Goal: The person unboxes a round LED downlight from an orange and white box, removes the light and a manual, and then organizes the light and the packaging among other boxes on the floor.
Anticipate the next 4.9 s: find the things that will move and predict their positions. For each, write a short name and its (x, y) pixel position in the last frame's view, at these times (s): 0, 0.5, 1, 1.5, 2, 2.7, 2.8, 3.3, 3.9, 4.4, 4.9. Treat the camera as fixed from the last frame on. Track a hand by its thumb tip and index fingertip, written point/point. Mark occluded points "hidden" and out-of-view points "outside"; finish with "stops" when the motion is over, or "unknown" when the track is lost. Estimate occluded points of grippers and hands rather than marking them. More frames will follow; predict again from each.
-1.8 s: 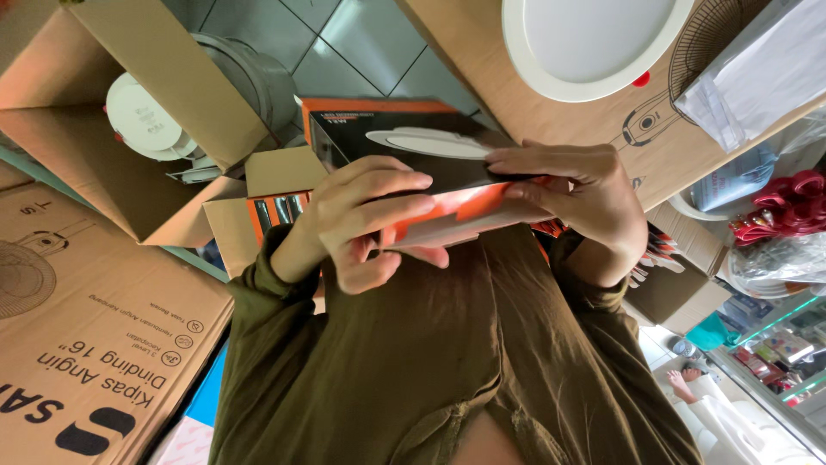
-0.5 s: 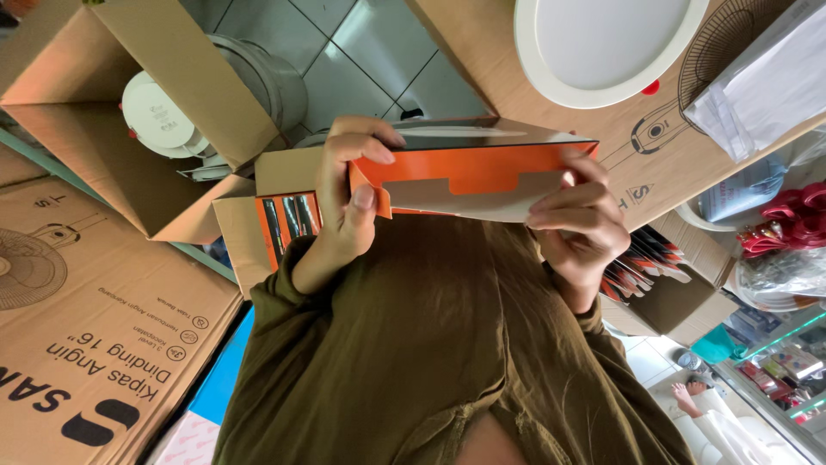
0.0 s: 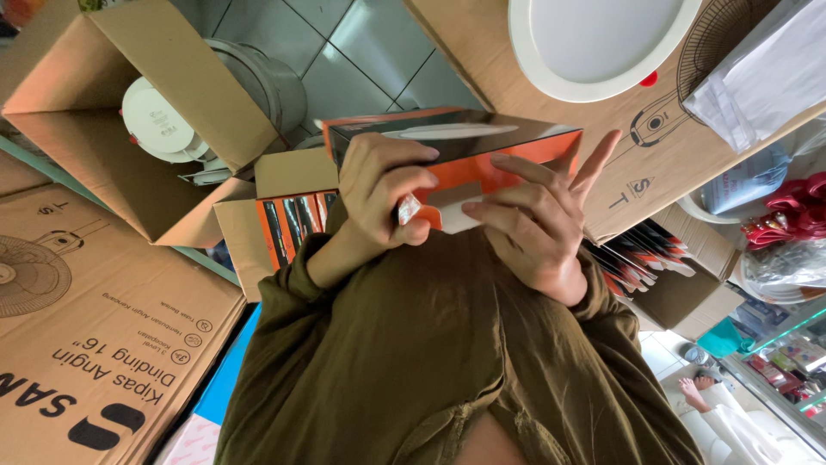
black and orange downlight box: (454, 158) (463, 160) (461, 160) (451, 156) (440, 157) (429, 170) (429, 170) (437, 161) (445, 166) (443, 165) (449, 163)
left hand: (433, 218)/(424, 169) (410, 205)/(419, 144) (412, 192)/(412, 152) (432, 275)/(404, 221) (384, 301)/(373, 236) (350, 329)/(356, 258) (348, 328)/(353, 256) (378, 280)/(357, 249) (398, 225)/(352, 206) (391, 214)/(338, 194) (392, 200)/(353, 172)
right hand: (474, 207)/(471, 205) (460, 215)/(464, 224) (457, 213)/(461, 221) (461, 223)/(460, 227) (582, 186)/(605, 106) (559, 201)/(543, 169) (581, 219)/(543, 166) (542, 215)/(555, 167) (529, 185)/(559, 157) (504, 218)/(557, 150) (514, 216)/(568, 148)

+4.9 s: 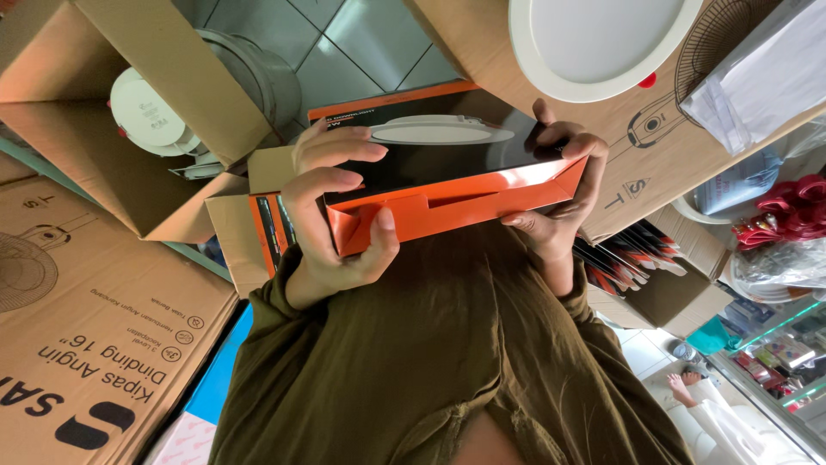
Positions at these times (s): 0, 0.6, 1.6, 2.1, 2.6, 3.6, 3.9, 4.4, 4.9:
black and orange downlight box: (445, 165) (441, 163) (431, 169) (394, 57) (397, 49) (466, 129) (468, 132) (452, 114) (459, 124)
left hand: (386, 203)/(347, 175) (380, 195)/(348, 165) (419, 251)/(379, 188) (303, 206)/(193, 162) (357, 130)/(334, 91) (331, 188)/(366, 101) (295, 159)/(340, 74) (379, 188)/(278, 73) (360, 189)/(350, 106)
right hand: (510, 218)/(565, 150) (505, 213)/(561, 144) (490, 210)/(547, 140) (462, 164)/(508, 116) (497, 151)/(545, 84) (579, 169)/(554, 89) (640, 144)/(573, 91) (636, 169)/(596, 76) (600, 177)/(558, 146)

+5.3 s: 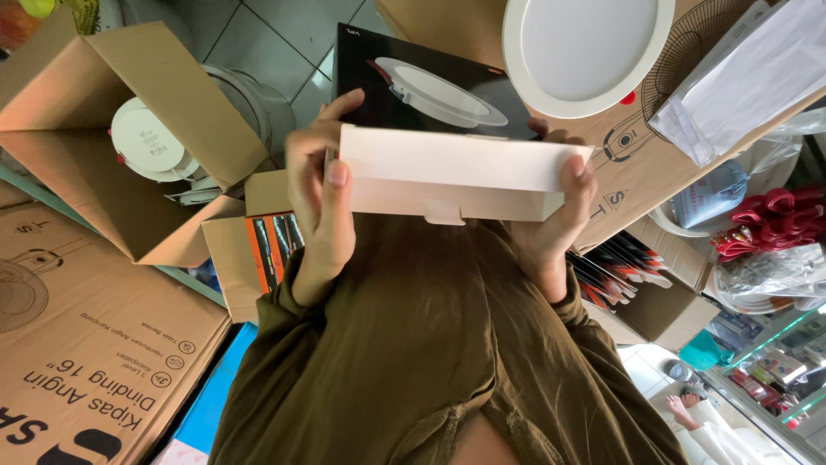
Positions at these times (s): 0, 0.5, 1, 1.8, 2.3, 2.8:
black and orange downlight box: (449, 142) (478, 130) (466, 130) (417, 178) (407, 152) (393, 130)
round white LED downlight: (587, 39) (587, 39) (587, 39) (595, 36) (633, 121) (477, 163)
left hand: (356, 176)/(367, 162) (408, 149)/(397, 119) (403, 149)/(363, 122) (366, 229)/(296, 178) (398, 184)/(354, 113) (411, 167)/(370, 106)
right hand: (582, 165)/(560, 145) (612, 124)/(611, 93) (609, 133)/(606, 85) (635, 64)/(638, 63) (670, 170)/(763, 144) (523, 175)/(543, 155)

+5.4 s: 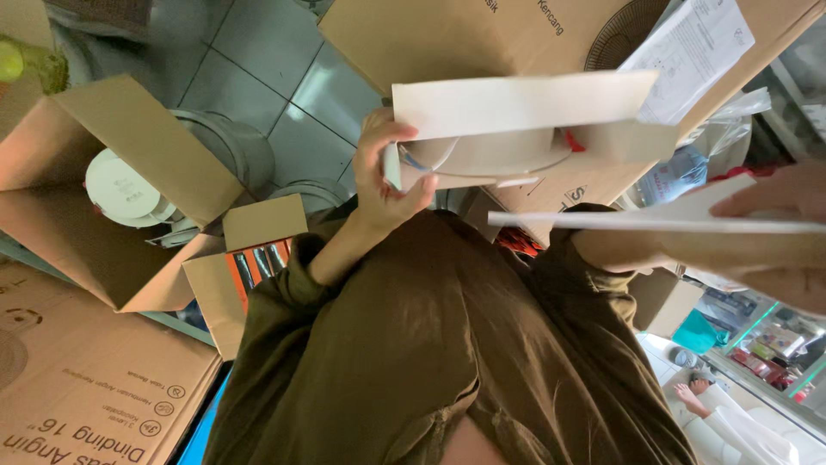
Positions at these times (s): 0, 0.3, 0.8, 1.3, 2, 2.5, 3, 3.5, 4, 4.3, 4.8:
black and orange downlight box: (516, 123) (488, 106) (477, 88) (468, 81) (522, 79) (530, 86) (518, 120) (526, 128) (519, 123) (523, 104) (517, 115)
round white LED downlight: (488, 152) (470, 139) (457, 121) (450, 119) (485, 110) (488, 116) (490, 137) (498, 140) hidden hidden hidden
white paper instruction sheet: hidden (665, 126) (643, 96) (626, 102) (552, 124) (502, 134) (511, 158) hidden hidden hidden hidden
left hand: (436, 185)/(406, 129) (434, 149)/(404, 97) (440, 128)/(411, 77) (438, 127)/(408, 74) (390, 127)/(403, 59) (395, 133)/(383, 65) (435, 195)/(395, 135) (416, 133)/(390, 80) (428, 145)/(430, 115) (430, 130)/(432, 111) (435, 144)/(429, 125)

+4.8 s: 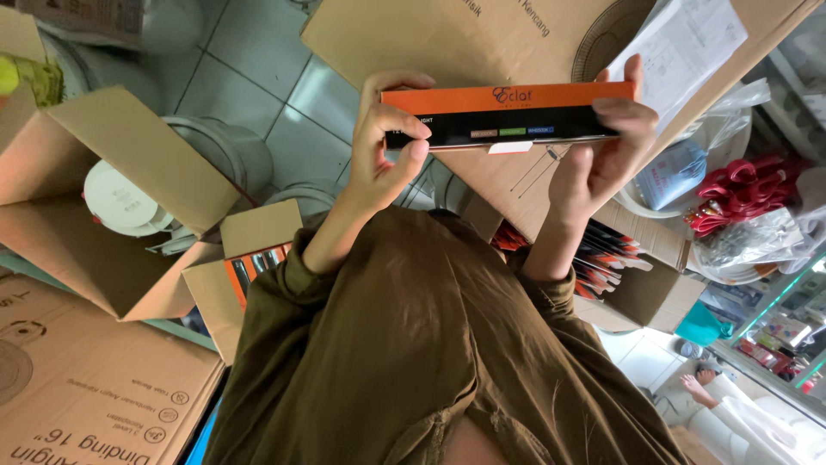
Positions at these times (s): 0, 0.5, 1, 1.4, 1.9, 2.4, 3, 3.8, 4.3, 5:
black and orange downlight box: (506, 116) (500, 125) (502, 121) (486, 135) (494, 137) (405, 106) (290, 118) (103, 23) (128, 94) (116, 50)
left hand: (425, 148)/(419, 129) (428, 174)/(418, 143) (431, 159)/(417, 135) (424, 162)/(411, 133) (439, 172)/(425, 143) (386, 185)/(290, 174) (229, 159)/(152, 160) (26, 96)/(50, 103) outside (96, 99)/(109, 120)
right hand: (580, 151)/(594, 126) (507, 166)/(513, 153) (488, 159)/(506, 166) (480, 166)/(494, 175) (499, 149)/(532, 97) (437, 145)/(399, 98) (239, 122)/(191, 89) outside (12, 69)/outside outside

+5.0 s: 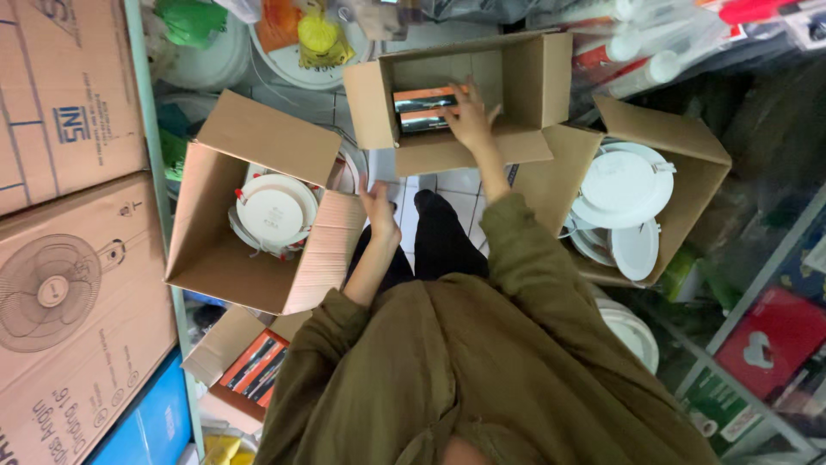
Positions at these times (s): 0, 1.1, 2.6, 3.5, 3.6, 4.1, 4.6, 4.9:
black and orange downlight box: (426, 102) (501, 8) (501, 8) hidden hidden hidden hidden hidden
left hand: (385, 175)/(364, 164) (797, 253)/(784, 245) outside/(795, 125) (666, 440)/(671, 399) (657, 445)/(664, 407) (624, 439)/(662, 414) outside outside
right hand: (425, 96)/(440, 57) (730, 321)/(757, 312) (764, 221)/(766, 211) outside outside outside outside outside

